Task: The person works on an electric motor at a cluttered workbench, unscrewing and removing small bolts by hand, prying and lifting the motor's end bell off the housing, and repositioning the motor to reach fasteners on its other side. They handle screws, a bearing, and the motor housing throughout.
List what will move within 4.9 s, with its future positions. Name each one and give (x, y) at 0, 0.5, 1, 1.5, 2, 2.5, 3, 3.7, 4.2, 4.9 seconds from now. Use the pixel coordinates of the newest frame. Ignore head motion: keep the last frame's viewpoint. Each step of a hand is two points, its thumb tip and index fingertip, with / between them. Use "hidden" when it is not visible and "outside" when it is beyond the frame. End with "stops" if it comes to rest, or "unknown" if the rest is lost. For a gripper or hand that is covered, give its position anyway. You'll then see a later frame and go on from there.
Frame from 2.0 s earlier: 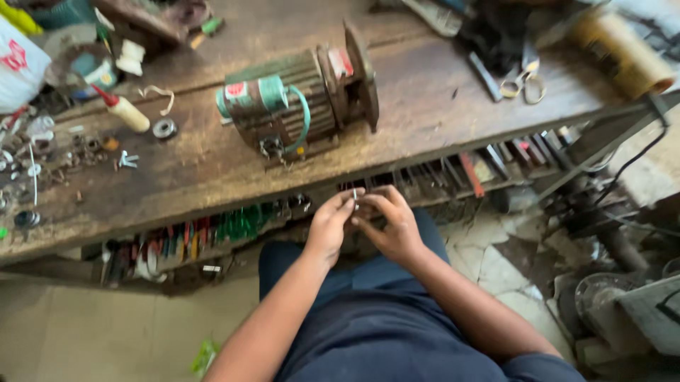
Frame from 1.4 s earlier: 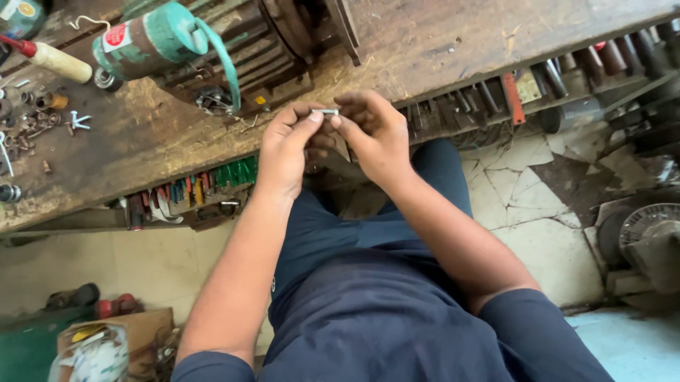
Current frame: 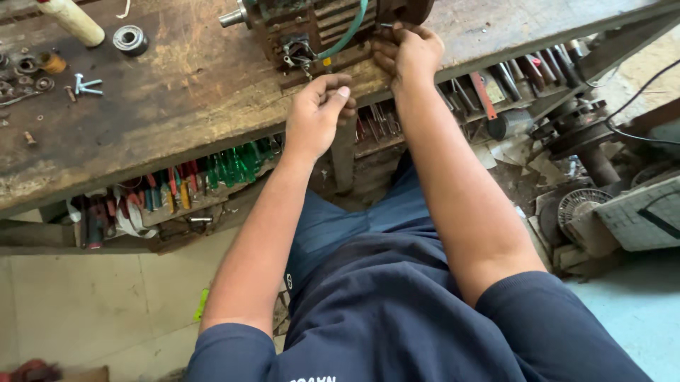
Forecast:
left hand: (343, 90)/(349, 81) (310, 95)/(317, 84) (305, 99)/(311, 88) (285, 92)/(288, 86) (313, 91)/(316, 87) (327, 96)/(327, 93) (249, 75)/(246, 76) (262, 77)/(253, 83) (260, 79)/(252, 85) (343, 94)/(337, 88)
right hand: (398, 23)/(396, 22) (403, 12)/(399, 12) (401, 3)/(395, 1) (393, 12)/(387, 10) (379, 23)/(374, 19) (383, 20)/(376, 22) (396, 4)/(391, 10) (407, 0)/(398, 5) (412, 5)/(395, 11) (408, 63)/(405, 46)

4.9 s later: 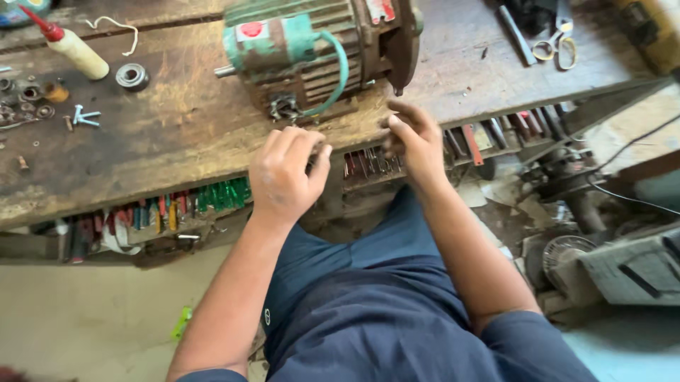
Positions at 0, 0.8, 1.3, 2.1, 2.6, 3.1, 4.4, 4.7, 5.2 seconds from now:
electric motor with teal capacitor: (319, 53) (319, 53) (319, 53) (319, 53) (323, 58) (327, 64) (339, 58) (342, 55) (345, 50)
small silver bolt: (370, 83) (370, 83) (360, 88) (352, 94) (357, 90) hidden (351, 93) (349, 95) hidden
left hand: (324, 149)/(318, 145) (342, 138)/(340, 126) (337, 142)/(336, 135) (287, 94)/(262, 71) unknown
right hand: (394, 118)/(393, 102) (353, 124)/(361, 87) (363, 107)/(368, 90) (352, 118)/(357, 98) (353, 130)/(353, 109) (360, 129)/(357, 112) (349, 118)/(352, 102) (348, 124)/(351, 99) (346, 128)/(348, 98)

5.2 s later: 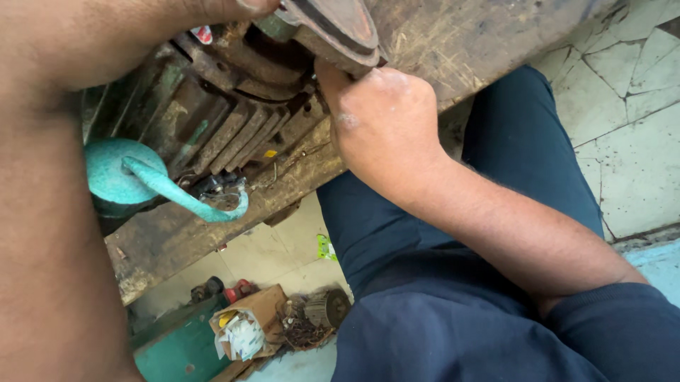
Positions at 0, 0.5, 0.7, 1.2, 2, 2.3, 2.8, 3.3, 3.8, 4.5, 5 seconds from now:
electric motor with teal capacitor: (216, 92) (212, 83) (210, 79) (219, 80) (224, 81) (224, 87) (221, 72) (217, 87) (221, 87) (221, 86) (212, 88)
right hand: (344, 105)/(326, 59) (341, 101)/(322, 73) (338, 100)/(319, 72) (332, 111)/(321, 83) (353, 122)/(358, 106) (353, 173)/(345, 141) (370, 162)/(358, 133) (346, 147)/(326, 109) (340, 146)/(317, 98) (348, 157)/(321, 97) (350, 144)/(323, 74)

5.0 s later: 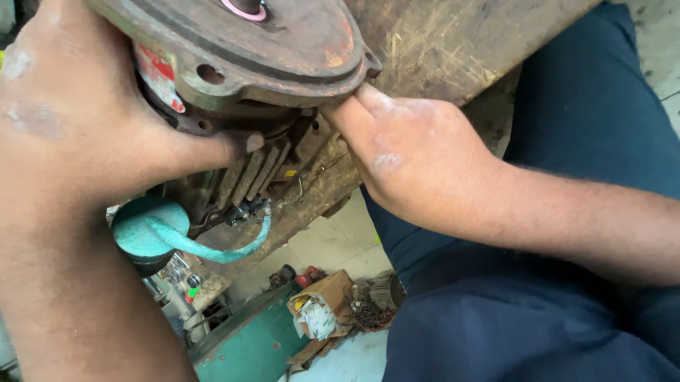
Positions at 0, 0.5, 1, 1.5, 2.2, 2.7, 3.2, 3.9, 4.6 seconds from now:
electric motor with teal capacitor: (218, 125) (217, 123) (213, 120) (211, 122) (214, 113) (242, 84) (249, 84) (241, 97) (206, 113)
left hand: (243, 144)/(172, 3) (242, 143)/outside (239, 150)/outside (228, 141)/outside (178, 161)/outside (226, 177)/(193, 150) (264, 175)/(260, 162) (235, 200)/(178, 134) (228, 158)/outside
right hand: (365, 149)/(322, 86) (365, 141)/(320, 72) (364, 152)/(333, 98) (349, 132)/(339, 112) (357, 130)/(375, 121) outside outside outside (301, 139)/outside

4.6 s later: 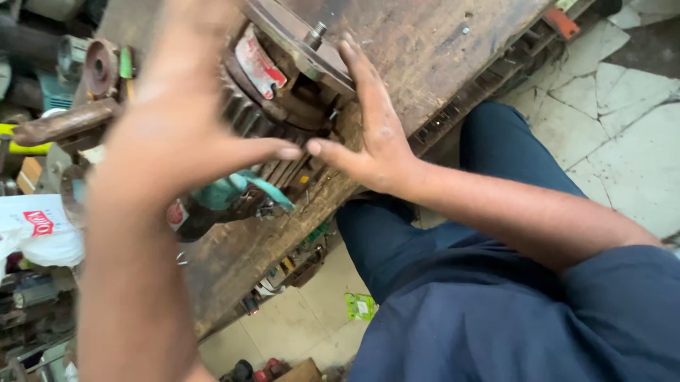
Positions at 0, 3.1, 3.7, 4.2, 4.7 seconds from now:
electric motor with teal capacitor: (260, 119) (265, 125) (273, 111) (276, 114) hidden
left hand: (264, 155)/(198, 23) (275, 106)/(285, 20) (261, 120)/(279, 35) (272, 120)/(286, 36) unknown
right hand: (315, 148)/(354, 48) (371, 166)/(368, 147) (367, 177)/(358, 156) (361, 154)/(354, 140) (353, 125)/(352, 114)

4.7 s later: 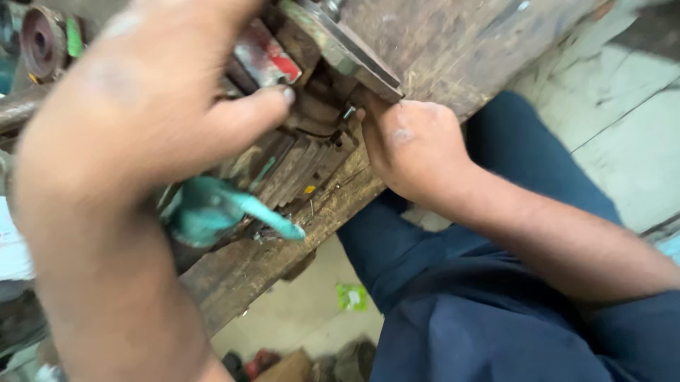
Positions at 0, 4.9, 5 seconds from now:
small silver bolt: (348, 112) (357, 96) (353, 98)
right hand: (364, 120)/(363, 105) (372, 79)/(364, 79) (366, 79)/(361, 74)

